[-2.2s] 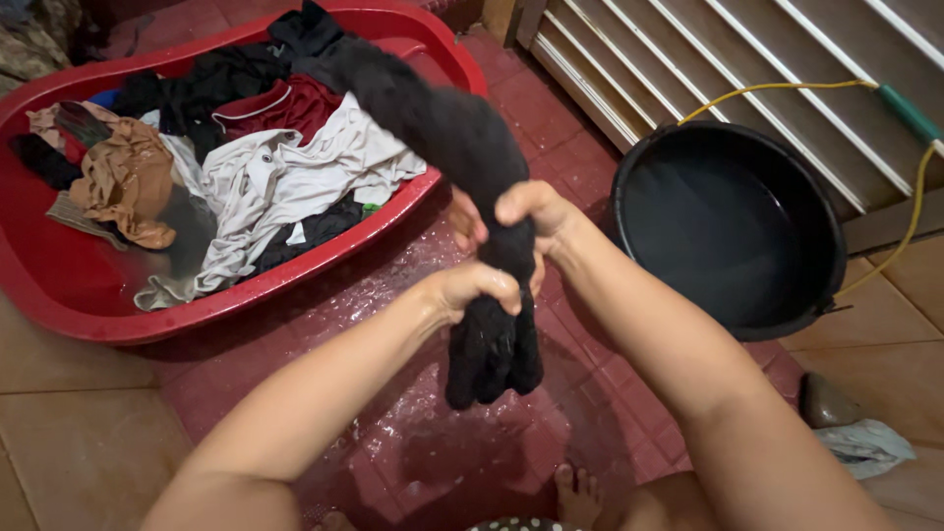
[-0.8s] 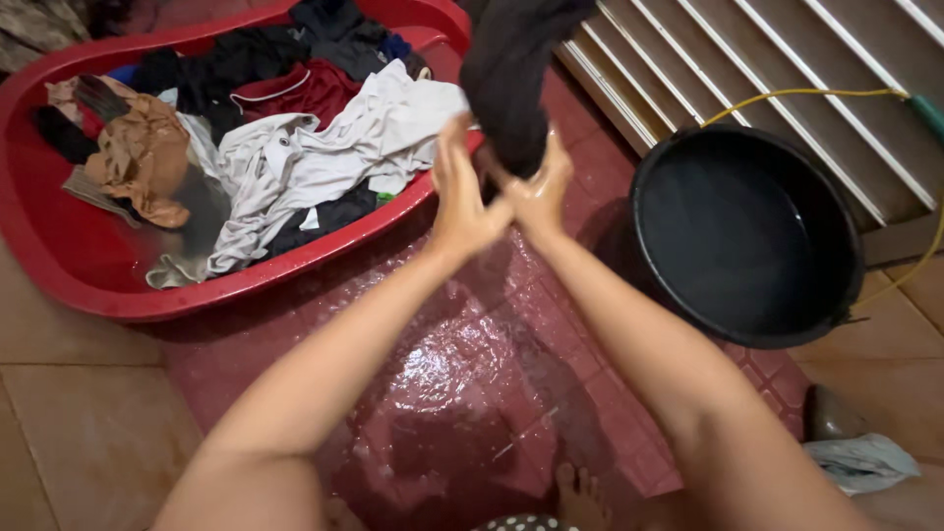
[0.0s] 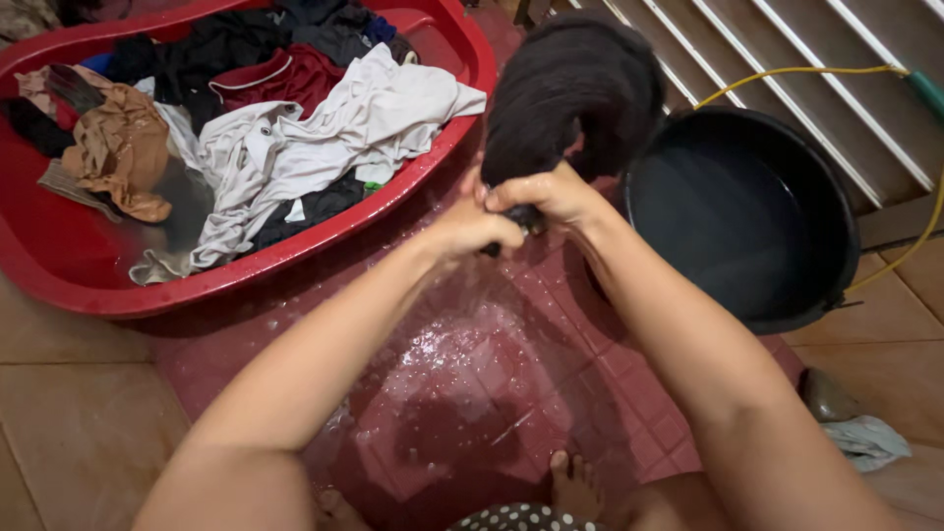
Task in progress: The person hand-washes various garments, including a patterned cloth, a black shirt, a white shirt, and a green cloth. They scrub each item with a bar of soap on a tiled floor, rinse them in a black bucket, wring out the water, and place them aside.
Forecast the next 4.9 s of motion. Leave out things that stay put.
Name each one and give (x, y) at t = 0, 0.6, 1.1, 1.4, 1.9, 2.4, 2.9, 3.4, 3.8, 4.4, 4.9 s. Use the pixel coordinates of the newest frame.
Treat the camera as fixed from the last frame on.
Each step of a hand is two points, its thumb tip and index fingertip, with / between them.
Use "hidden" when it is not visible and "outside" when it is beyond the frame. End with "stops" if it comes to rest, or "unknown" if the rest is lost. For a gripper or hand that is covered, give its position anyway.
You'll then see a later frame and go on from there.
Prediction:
black shirt: (553, 96) (565, 110) (939, 276) outside (835, 437) (864, 407) stops
tan garment: (121, 148) (121, 148) (121, 148) (121, 148) (121, 148) (121, 148) (121, 148) (124, 141) (179, 178) (201, 223) (201, 223)
left hand: (514, 238)/(517, 209) (540, 262)/(554, 248) (798, 375)/(815, 297) (884, 449)/(913, 421) (810, 398)/(834, 375) (655, 196)/(669, 162) (212, 154)/(142, 145) (171, 186)/(151, 181) (213, 197)/(198, 198) (142, 196)/(116, 195) (276, 131)/(252, 100)
right hand: (497, 203)/(483, 190) (548, 162)/(505, 150) outside/(942, 260) outside (871, 438)/(913, 438) (688, 179)/(710, 141) (370, 174)/(358, 128) (320, 228)/(305, 183) (317, 222)/(308, 188) (308, 217)/(308, 187) (311, 212)/(317, 183)

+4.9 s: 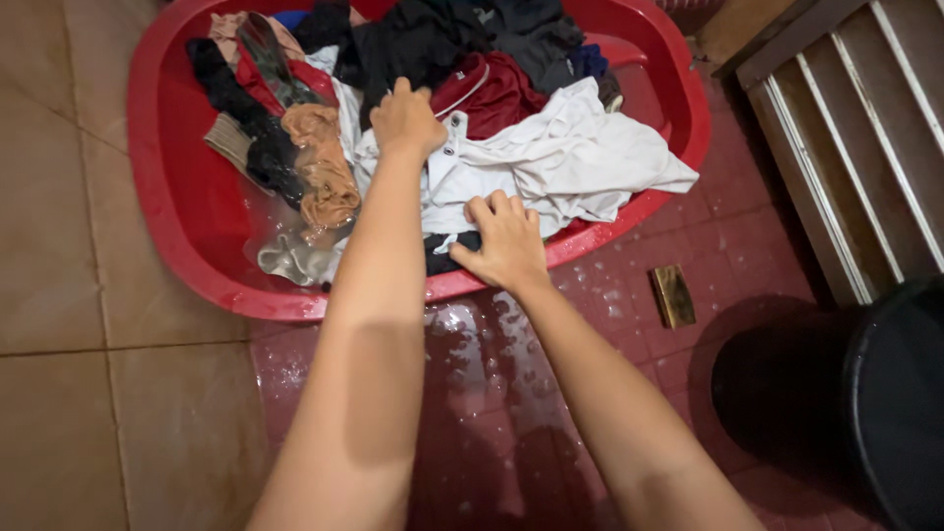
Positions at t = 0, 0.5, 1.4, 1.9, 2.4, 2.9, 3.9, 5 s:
white shirt: (538, 162) (569, 163) (602, 344) (600, 442) (588, 391) (625, 398) (564, 383) (444, 418)
dark red garment with white piping: (487, 93) (479, 138) (531, 312) stops
left hand: (436, 130)/(423, 87) (438, 181)/(428, 180) (584, 425)/(570, 394) (589, 380)/(587, 382) (514, 398)/(510, 375) (553, 413)/(544, 369) (476, 414)/(472, 392) (497, 476)/(525, 449)
right hand: (455, 253)/(473, 222) (463, 232)/(499, 172) (658, 473)/(659, 438) (641, 456)/(647, 380) (606, 429)/(607, 400) (688, 368)/(672, 366) (589, 438)/(578, 375) (595, 411)/(587, 389)

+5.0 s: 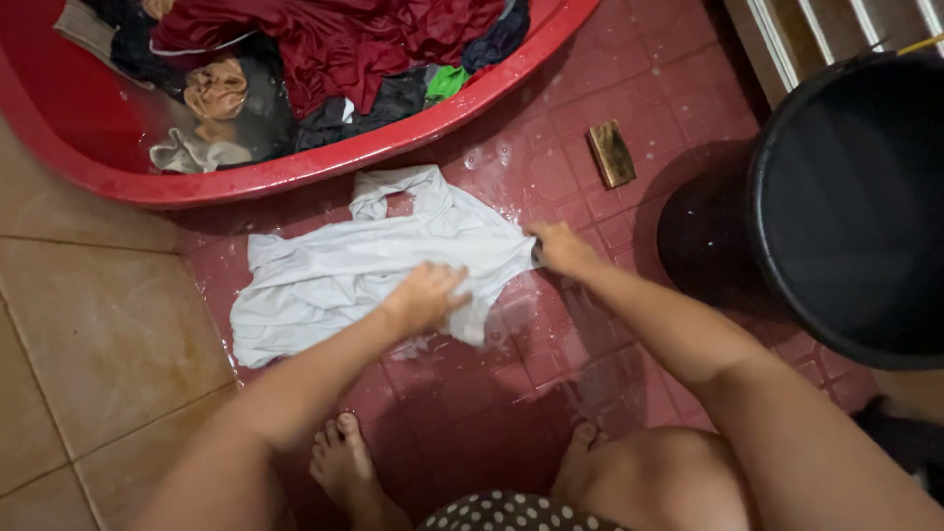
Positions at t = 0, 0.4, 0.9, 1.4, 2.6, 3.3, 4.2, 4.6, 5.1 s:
white shirt: (383, 265) (394, 240) (388, 245) (398, 245) (397, 246) (386, 244) (408, 238) (415, 227) (587, 108)
wooden scrub brush: (611, 153) (612, 132) (581, 144) (513, 249) (538, 182) (544, 163) (604, 135) (646, 135) (646, 135)
left hand: (440, 312)/(465, 285) (484, 275)/(482, 252) (491, 283)/(502, 250) (484, 340)/(490, 298) (484, 346)/(486, 303) (482, 343)/(483, 301) (484, 316)/(490, 295) (562, 183)/(565, 154) unknown
right hand: (535, 246)/(527, 227) (587, 167)/(591, 129) (584, 176)/(588, 150) (526, 232)/(517, 220) (540, 205)/(526, 197) (550, 181)/(532, 177) (609, 164)/(600, 127) (493, 225)/(500, 174) (624, 103)/(644, 79)

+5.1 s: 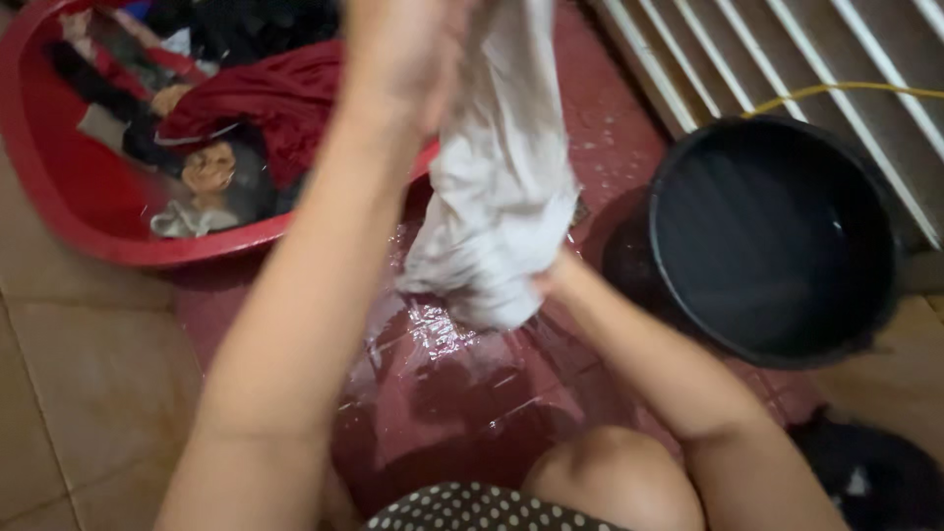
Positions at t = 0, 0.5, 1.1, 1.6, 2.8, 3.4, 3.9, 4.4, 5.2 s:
white shirt: (499, 184) (883, 183) (723, 226) (732, 251) (715, 123) (602, 130) (536, 70) (539, 161) (494, 179)
right hand: (522, 178)/(537, 160) outside (693, 272)/(720, 234) (734, 227)/(765, 183) (648, 232)/(768, 129) (671, 94)/(691, 12) outside (653, 209)/(617, 136) (508, 200)/(468, 207)

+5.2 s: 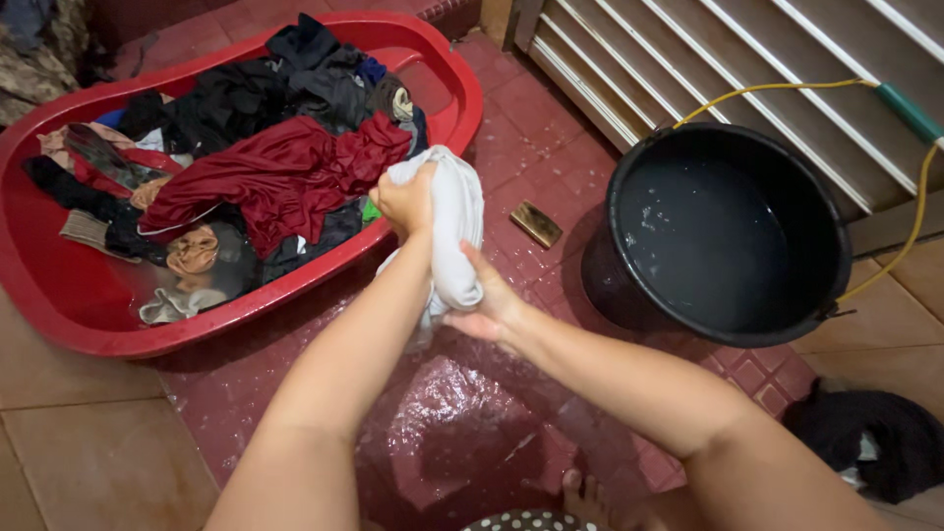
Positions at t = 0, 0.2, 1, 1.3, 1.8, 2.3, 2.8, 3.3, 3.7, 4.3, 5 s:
white shirt: (450, 229) (449, 249) (472, 243) (478, 255) (486, 261) (485, 291) (477, 231) (491, 214) (501, 226) (515, 184) (544, 173)
left hand: (432, 160)/(402, 171) (450, 178)/(422, 190) (481, 164)/(477, 146) (494, 206)/(488, 185) (494, 195)/(479, 176) (511, 225)/(462, 207) (390, 125)/(458, 136) (497, 146)/(494, 144) (500, 170)/(494, 167) (477, 135)/(472, 140) (493, 91)/(483, 98)
right hand: (464, 246)/(429, 258) (443, 264)/(428, 273) (461, 265)/(440, 258) (453, 265)/(460, 240) (517, 239)/(472, 236) (468, 314)/(461, 294) (576, 291)/(489, 309) (475, 253)/(480, 209) (481, 255)/(498, 218) (503, 209)/(534, 165) (523, 227)/(561, 173)

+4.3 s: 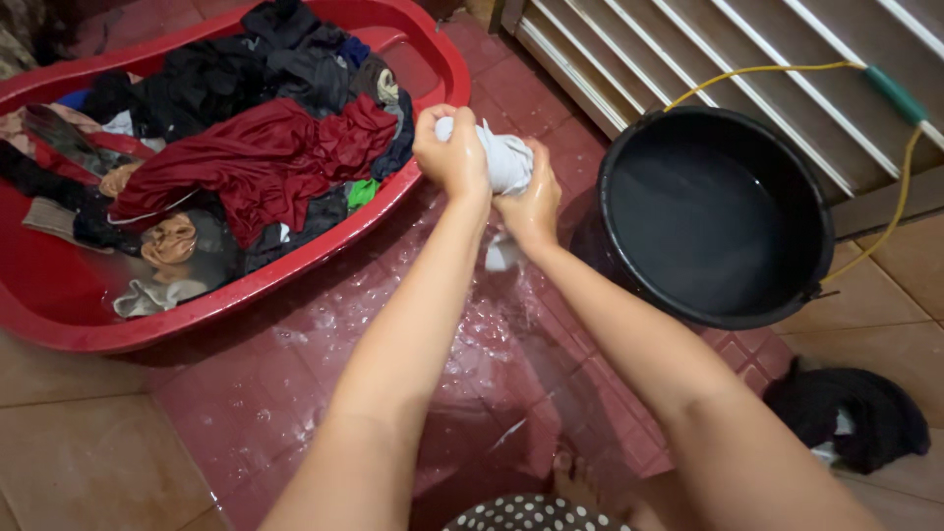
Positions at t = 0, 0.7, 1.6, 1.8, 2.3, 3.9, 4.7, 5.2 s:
white shirt: (501, 162) (533, 150) outside outside stops
green cloth: (360, 193) (360, 193) (360, 193) (360, 193) hidden (400, 141) (472, 169) (528, 175)
left hand: (460, 110)/(456, 116) (477, 61)/(467, 69) (905, 382)/(930, 344) (842, 337)/(860, 320) (381, 164)/(386, 135) (280, 120)/(284, 101) (371, 109)/(380, 107) (376, 136)/(397, 124)
right hand: (488, 188)/(521, 142) (510, 207)/(549, 150) (851, 462)/(920, 463) (876, 423)/(932, 422) (537, 215)/(513, 177) (534, 111)/(551, 97) (610, 137)/(586, 136) (629, 170)/(606, 164)

